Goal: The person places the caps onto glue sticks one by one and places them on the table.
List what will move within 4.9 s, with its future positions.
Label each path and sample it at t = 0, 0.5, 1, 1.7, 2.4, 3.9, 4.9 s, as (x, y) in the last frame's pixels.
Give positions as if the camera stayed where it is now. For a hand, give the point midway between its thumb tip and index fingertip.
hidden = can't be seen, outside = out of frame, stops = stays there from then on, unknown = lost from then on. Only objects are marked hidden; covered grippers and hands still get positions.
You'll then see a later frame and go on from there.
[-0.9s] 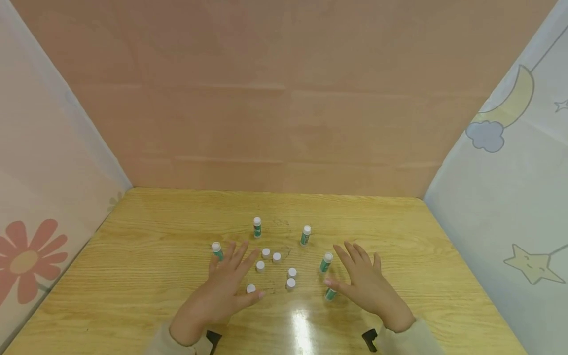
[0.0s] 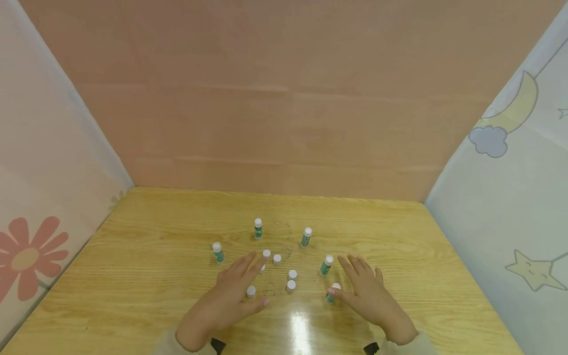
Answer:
left hand: (271, 280) (273, 283) (275, 290) (275, 295) (274, 298) (271, 300) unknown
right hand: (340, 277) (339, 280) (338, 282) (338, 286) (338, 287) (337, 291) unknown

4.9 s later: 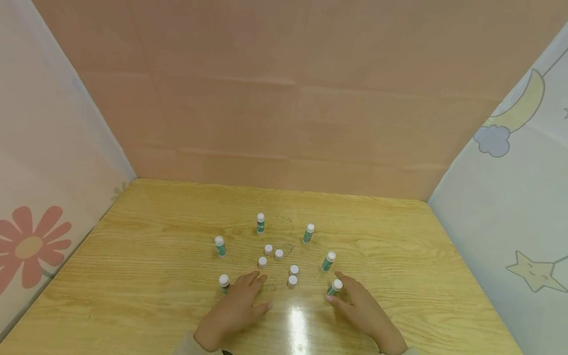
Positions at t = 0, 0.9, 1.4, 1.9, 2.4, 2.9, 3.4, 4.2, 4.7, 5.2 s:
green and white glue stick: (335, 289) (335, 289) (332, 289) (330, 290) (327, 292) (326, 295) (324, 294) (321, 295) (325, 295) (321, 292)
white glue stick cap: hidden hidden hidden hidden (259, 297) (259, 297) (257, 300) (259, 295) (267, 287) (271, 285)

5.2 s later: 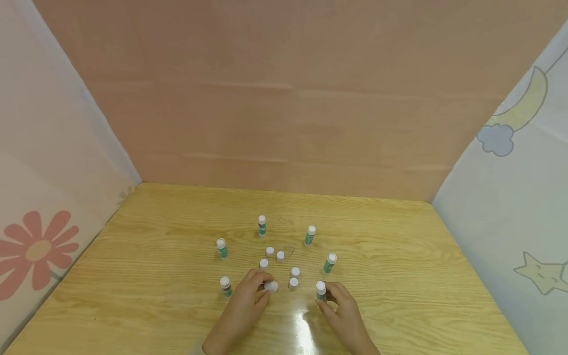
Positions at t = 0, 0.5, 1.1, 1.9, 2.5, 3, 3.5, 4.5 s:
green and white glue stick: (321, 293) (319, 293) (314, 300) (312, 301) stops
white glue stick cap: (271, 286) (271, 287) (273, 287) (276, 290) (277, 291) (279, 291) (281, 294) (284, 298)
left hand: (277, 294) (277, 294) (278, 294) (281, 295) (283, 297) (284, 297) (287, 299) (289, 303)
right hand: (321, 299) (320, 300) (314, 306) (313, 307) (312, 309) (312, 309) stops

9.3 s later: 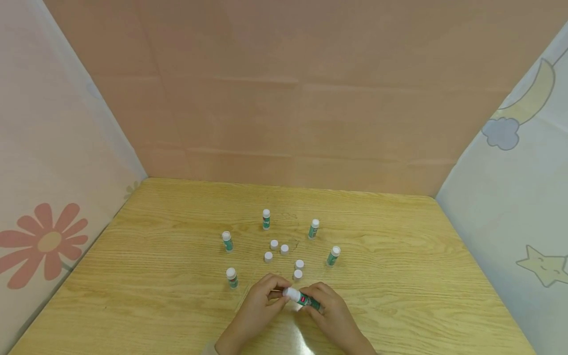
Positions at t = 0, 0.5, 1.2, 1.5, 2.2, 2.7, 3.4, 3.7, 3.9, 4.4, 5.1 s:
green and white glue stick: (308, 301) (308, 302) (307, 302) (307, 302) (305, 302) (307, 301) (310, 301) (312, 301) (314, 301) (317, 299) (323, 298)
white glue stick cap: (293, 294) (293, 295) (293, 295) (293, 296) (291, 294) (294, 293) (297, 293) (300, 293) (302, 293) (305, 290) (311, 288)
right hand: (305, 307) (304, 308) (305, 307) (305, 308) (302, 308) (305, 308) (309, 308) (312, 308) (313, 307) (317, 305) (323, 303)

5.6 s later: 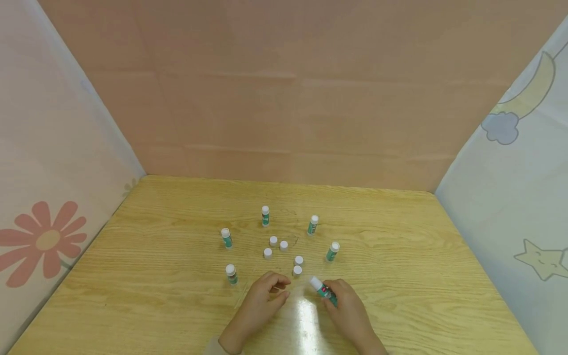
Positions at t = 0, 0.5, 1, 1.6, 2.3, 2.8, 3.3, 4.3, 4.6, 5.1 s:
green and white glue stick: (327, 292) (331, 292) (336, 293) (343, 288) (348, 286) (352, 284) (352, 283) (352, 283) (352, 281) hidden
white glue stick cap: (316, 283) (320, 283) (325, 283) (334, 279) (341, 278) (345, 276) stops
left hand: (295, 294) (295, 293) (295, 295) (294, 295) (295, 295) (295, 293) (294, 284) (294, 282) stops
right hand: (327, 298) (332, 298) (336, 298) (345, 294) (354, 293) (357, 291) (358, 290) (355, 283) (351, 277) (346, 271)

